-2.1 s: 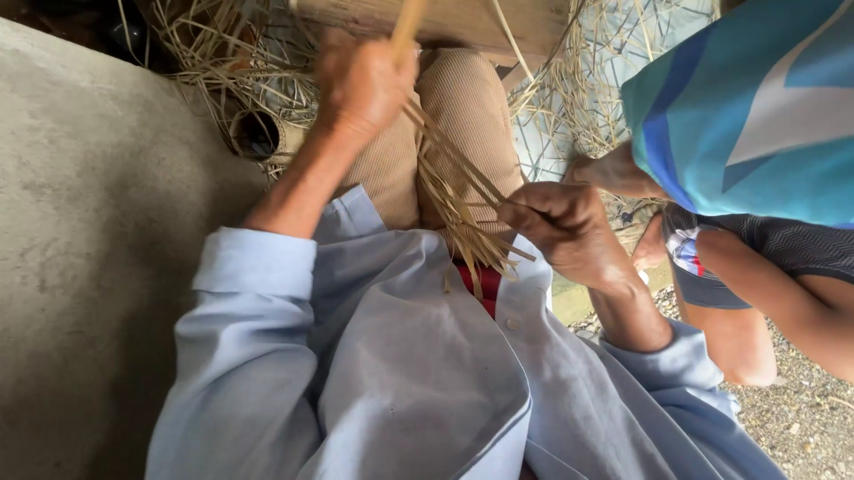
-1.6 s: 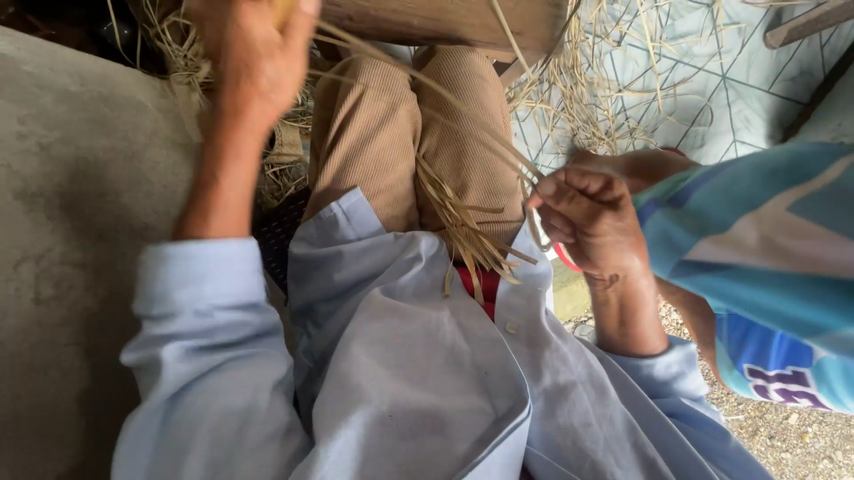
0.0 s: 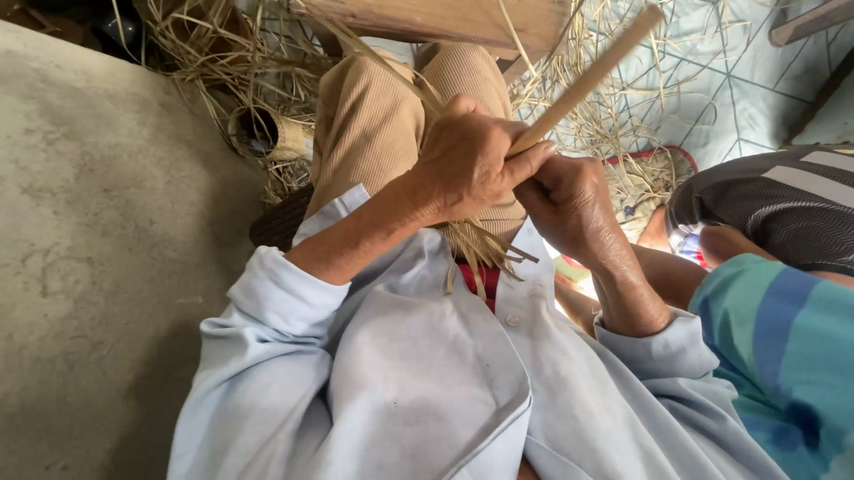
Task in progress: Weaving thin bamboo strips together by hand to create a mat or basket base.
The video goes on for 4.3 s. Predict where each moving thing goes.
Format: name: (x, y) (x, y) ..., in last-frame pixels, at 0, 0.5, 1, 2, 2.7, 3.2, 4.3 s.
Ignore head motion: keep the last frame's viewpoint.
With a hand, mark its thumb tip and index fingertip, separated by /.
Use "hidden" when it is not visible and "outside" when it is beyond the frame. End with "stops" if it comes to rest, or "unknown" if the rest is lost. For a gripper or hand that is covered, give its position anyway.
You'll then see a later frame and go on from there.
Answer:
flat bamboo scraper stick: (540, 129) (368, 12) (354, 43) (317, 28) (438, 158) (299, 18) (445, 69)
bunch of long thin bamboo strips: (424, 96) (444, 138) (468, 125) (415, 135) (463, 126) (416, 104) (456, 150)
left hand: (551, 147)/(513, 162) (386, 8)/(373, 48) (381, 34)/(353, 73) (335, 28)/(313, 51) (489, 155)/(483, 128) outside (454, 77)/(433, 112)
right hand: (514, 176)/(528, 195) (545, 246)/(544, 252) (616, 137)/(629, 103) (512, 201)/(509, 225) (492, 131)/(487, 152) (483, 167)/(481, 195) (496, 190)/(497, 206)

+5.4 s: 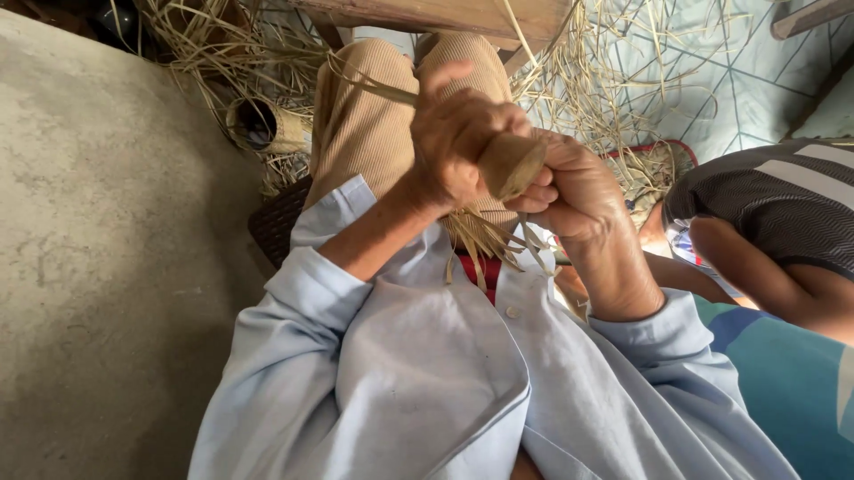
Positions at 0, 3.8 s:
flat bamboo scraper stick: (504, 163) (281, 43)
bunch of long thin bamboo strips: (400, 97) (459, 100)
left hand: (520, 121)/(508, 132) (363, 64)/(284, 38)
right hand: (521, 155)/(537, 164) (527, 154)/(518, 176)

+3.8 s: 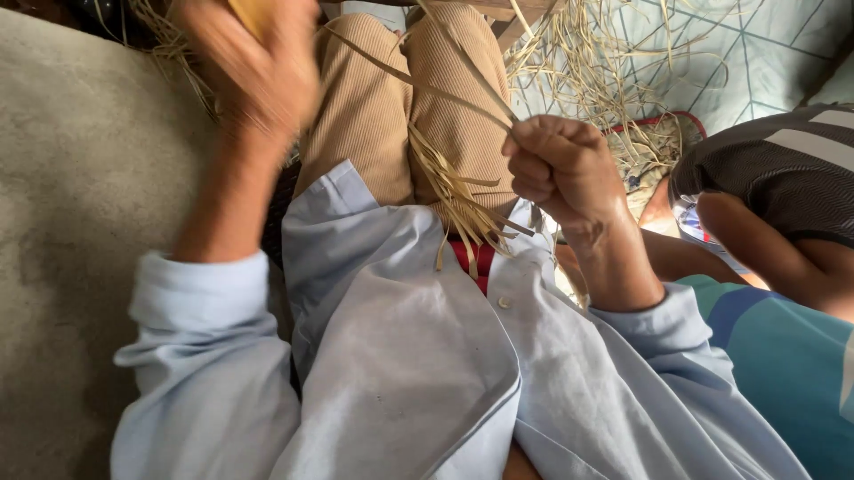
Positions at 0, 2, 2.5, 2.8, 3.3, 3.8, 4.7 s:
flat bamboo scraper stick: (254, 16) hidden (205, 37) (446, 153) outside (156, 42) (282, 5)
bunch of long thin bamboo strips: (447, 73) (424, 128) (493, 112) (360, 103) (395, 86) (602, 70) (480, 105)
right hand: (521, 130)/(511, 154) (592, 215)/(595, 217) (589, 153)/(593, 164) (507, 113)/(498, 131) (513, 170)/(507, 188) (691, 138)/(693, 150) (735, 176)/(733, 145)

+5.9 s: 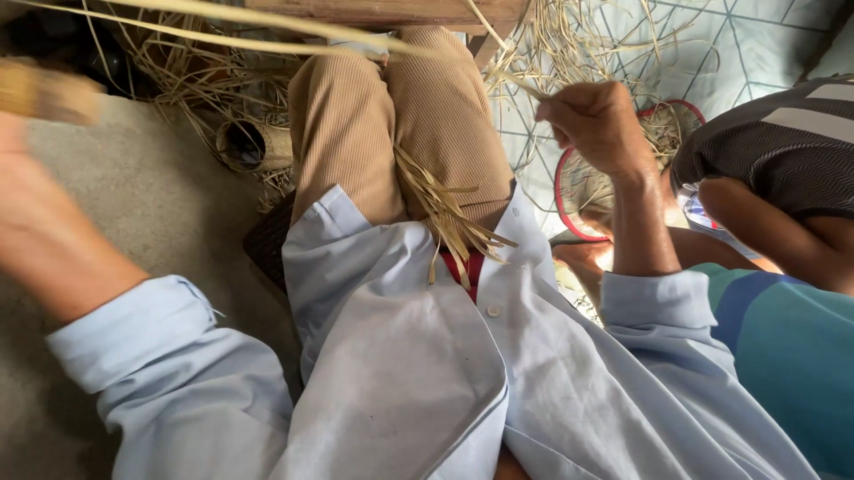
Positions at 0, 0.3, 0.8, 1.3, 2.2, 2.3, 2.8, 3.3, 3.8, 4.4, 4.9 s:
flat bamboo scraper stick: (296, 87) (309, 104) (23, 98) (64, 44) (457, 91) (476, 96) (393, 31) (243, 12) (328, 96) (244, 103) (136, 103)
bunch of long thin bamboo strips: (320, 37) (376, 96) (294, 10) (315, 61) (289, 97) (301, 103) (442, 116) (431, 99) (418, 79) (333, 119) (321, 128)
right hand: (536, 107)/(540, 128) (389, 110)/(430, 129) (523, 74)/(530, 101) (444, 107)/(460, 126) (459, 127)/(484, 146) (476, 130)/(501, 147) (518, 198)/(538, 210) (843, 155)/(841, 177) (432, 90)/(409, 69) (352, 134)/(368, 148) (409, 152)/(403, 157)

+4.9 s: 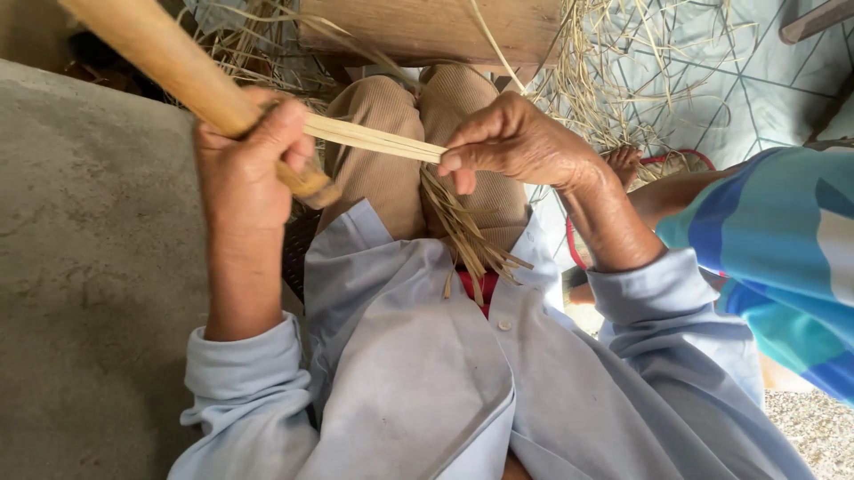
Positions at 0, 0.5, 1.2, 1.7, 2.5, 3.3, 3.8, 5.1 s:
flat bamboo scraper stick: (213, 101) (407, 111) (375, 29) (333, 35) (367, 30) (474, 109) (419, 41) (370, 47)
bunch of long thin bamboo strips: (367, 137) (298, 100) (405, 107) (441, 85) (417, 114) (464, 148) (437, 125) (424, 120)
left hand: (304, 109)/(300, 115) (426, 106)/(403, 122) (394, 10)/(370, 38) (385, 17)/(382, 31) (390, 14)/(384, 51) (489, 106)/(461, 130) (440, 27)/(427, 57) (392, 22)/(385, 60)
right hand: (443, 166)/(437, 170) (425, 133)/(423, 148) (432, 145)/(435, 170) (493, 136)/(485, 148) (441, 157)/(443, 183) (468, 147)/(479, 167) (459, 151)/(465, 175) (449, 152)/(445, 176)

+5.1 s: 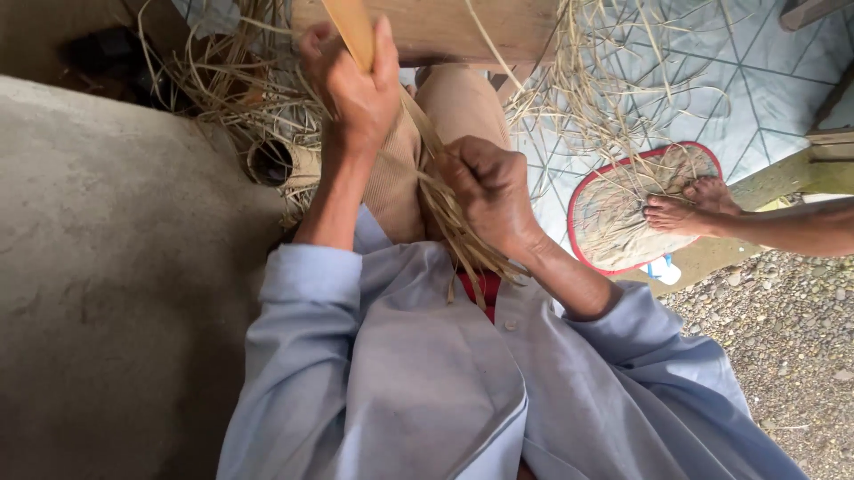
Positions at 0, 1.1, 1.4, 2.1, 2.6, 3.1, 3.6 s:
flat bamboo scraper stick: (360, 47) (450, 80) (376, 23) (410, 90) (322, 13) (440, 118) (353, 43)
bunch of long thin bamboo strips: (418, 120) (445, 153) (418, 119) (450, 131) (407, 100) (365, 103) (412, 136)
left hand: (382, 21)/(376, 60) (463, 71)/(446, 103) (395, 9)/(382, 44) (435, 66)/(418, 86) outside/(341, 32) (458, 122)/(415, 150) (375, 42)/(366, 78)
right hand: (444, 153)/(440, 177) (463, 149)/(465, 174) (453, 173)/(459, 199) (457, 142)/(459, 159) (445, 164)/(457, 190) (464, 171)/(464, 180) (467, 192)/(463, 210)

